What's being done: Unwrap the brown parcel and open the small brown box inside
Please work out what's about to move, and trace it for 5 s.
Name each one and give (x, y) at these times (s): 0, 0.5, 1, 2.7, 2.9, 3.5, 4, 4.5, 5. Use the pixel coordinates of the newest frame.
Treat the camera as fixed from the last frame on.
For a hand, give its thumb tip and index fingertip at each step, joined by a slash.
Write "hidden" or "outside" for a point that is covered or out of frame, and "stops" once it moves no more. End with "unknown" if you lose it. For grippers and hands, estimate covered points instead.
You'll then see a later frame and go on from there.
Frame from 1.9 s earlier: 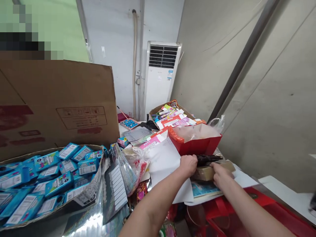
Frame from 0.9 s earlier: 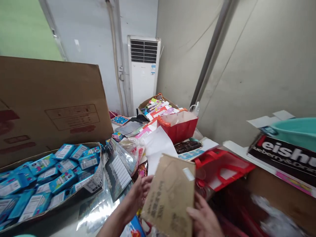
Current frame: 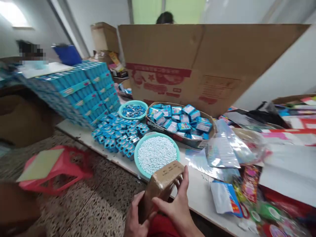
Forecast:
small brown cardboard box: (160, 188) (133, 203) (142, 213) (194, 207) (189, 193) (190, 186) stops
clear plastic wrap: (160, 184) (133, 200) (141, 211) (194, 207) (189, 193) (190, 186) stops
yellow utility knife: hidden hidden hidden hidden hidden (247, 182) (247, 182) (247, 182) (239, 180)

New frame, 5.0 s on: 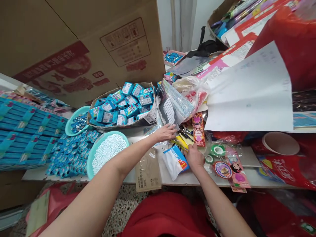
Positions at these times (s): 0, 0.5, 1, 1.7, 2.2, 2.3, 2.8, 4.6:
small brown cardboard box: (148, 170) (148, 170) (148, 170) (153, 183) (156, 184) (157, 184) (155, 184) hidden
clear plastic wrap: (148, 170) (148, 170) (148, 170) (152, 180) (155, 179) (155, 180) (153, 181) hidden
yellow utility knife: (182, 142) (203, 162) (126, 181) (122, 189) (135, 175) (134, 174) (127, 182) (190, 144)
left hand: (173, 137)/(173, 137) (175, 136)/(182, 137) (137, 173)/(138, 171) (128, 189)/(130, 186) (141, 168)/(143, 164) (142, 167)/(144, 163) (134, 175)/(137, 169) (169, 150)/(173, 148)
right hand: (185, 149)/(189, 148) (209, 170)/(210, 168) (147, 183)/(152, 174) (148, 194)/(152, 169) stops

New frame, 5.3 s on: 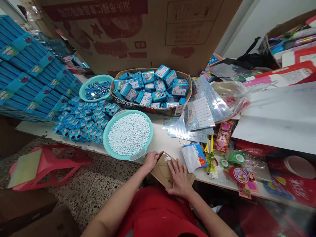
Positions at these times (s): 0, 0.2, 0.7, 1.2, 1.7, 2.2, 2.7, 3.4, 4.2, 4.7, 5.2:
small brown cardboard box: (170, 172) (170, 173) (166, 172) (157, 171) (158, 166) (161, 165) (161, 163) (163, 159) (159, 149) (165, 163) (164, 154)
clear plastic wrap: (169, 171) (169, 171) (166, 172) (157, 171) (158, 166) (161, 165) (162, 162) (163, 159) (160, 148) (165, 163) (165, 155)
yellow utility knife: (210, 144) (210, 144) (210, 144) (210, 144) (210, 144) (210, 144) (210, 144) (210, 144) (212, 136) (186, 137) (165, 150)
left hand: (159, 155)/(160, 156) (159, 156)/(162, 152) (162, 167)/(162, 166) (142, 175)/(142, 168) (140, 175)/(146, 167) (145, 178)/(153, 168) (159, 178)/(165, 173) (166, 173)/(166, 172) (214, 146)/(208, 135) (189, 145)/(188, 143) (167, 156)/(164, 154)
right hand: (169, 188)/(168, 162) (169, 188)/(168, 163) (161, 178)/(163, 158) (142, 186)/(159, 170) (152, 186)/(165, 176) (160, 183)/(169, 174) (163, 180)/(171, 172) (173, 173)/(176, 166) (175, 169)/(170, 166) (179, 163)/(179, 164) (176, 155)/(174, 160)

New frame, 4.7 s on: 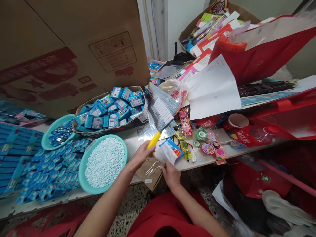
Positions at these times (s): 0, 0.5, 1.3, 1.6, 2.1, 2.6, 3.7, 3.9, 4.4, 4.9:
small brown cardboard box: (150, 172) (147, 165) (148, 168) (148, 168) (147, 169) (147, 170) (147, 169) (148, 169) (147, 167) (147, 162)
clear plastic wrap: (150, 172) (148, 165) (150, 168) (150, 168) (149, 168) (150, 168) (149, 168) (150, 167) (148, 167) (147, 162)
yellow utility knife: (154, 141) (143, 162) (152, 159) (156, 160) (156, 160) (153, 159) (155, 156) (151, 161) (144, 157) (166, 147)
left hand: (156, 147)/(157, 145) (145, 167)/(144, 165) (148, 162)/(153, 158) (151, 158)/(156, 158) (152, 158)/(154, 158) (147, 156)/(151, 157) (153, 157)/(156, 154) (146, 159)/(150, 158) (141, 156)/(144, 156) (167, 144)/(168, 141)
right hand: (162, 166)/(163, 167) (157, 160)/(158, 165) (155, 166)/(156, 167) (156, 166)/(156, 167) (156, 167)/(156, 168) (155, 167)/(156, 169) (155, 166)/(154, 169) (156, 167)/(155, 168) (155, 169)/(154, 169) (151, 171)/(150, 171)

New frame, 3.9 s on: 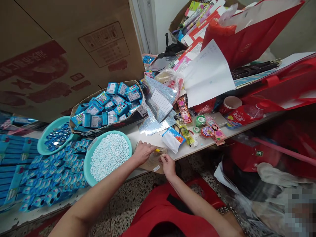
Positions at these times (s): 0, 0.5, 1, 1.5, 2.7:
small brown cardboard box: (153, 159) (153, 157) (152, 153) (150, 150) (160, 169)
clear plastic wrap: (155, 157) (154, 157) (152, 153) (149, 149) (146, 170)
yellow utility knife: (156, 151) (149, 148) (168, 136) (180, 119) (181, 124)
left hand: (150, 150)/(154, 149) (145, 147)/(148, 147) (169, 132)/(169, 129) (183, 122)/(180, 114) (134, 170)/(137, 177)
right hand: (161, 156)/(160, 158) (160, 157)/(159, 158) (157, 160)/(156, 160) (159, 160)/(155, 155) (155, 160)/(157, 157)

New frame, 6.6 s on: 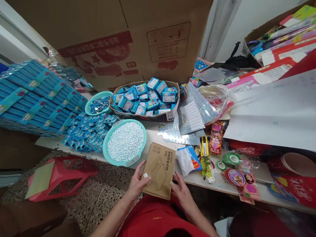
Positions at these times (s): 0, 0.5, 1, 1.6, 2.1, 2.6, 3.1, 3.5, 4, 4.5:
small brown cardboard box: (159, 170) (157, 178) (159, 180) (155, 181) (153, 174) (155, 182) (158, 179) (157, 183) (153, 186) (153, 179)
left hand: (150, 176)/(144, 161) (156, 200)/(149, 180) (140, 173)/(146, 169) (139, 175)/(143, 172) (137, 172)/(140, 169) (140, 172)/(143, 169) (142, 171)/(145, 170) (142, 184)/(143, 172) (137, 197)/(134, 175) (136, 176)/(136, 168)
right hand: (173, 181)/(175, 171) (145, 179)/(165, 161) (154, 185)/(162, 161) (156, 198)/(150, 167) (173, 182)/(176, 178) (171, 195)/(170, 183) (175, 186)/(173, 183) (173, 186)/(171, 182) (169, 179)/(170, 179) (167, 184)/(168, 178)

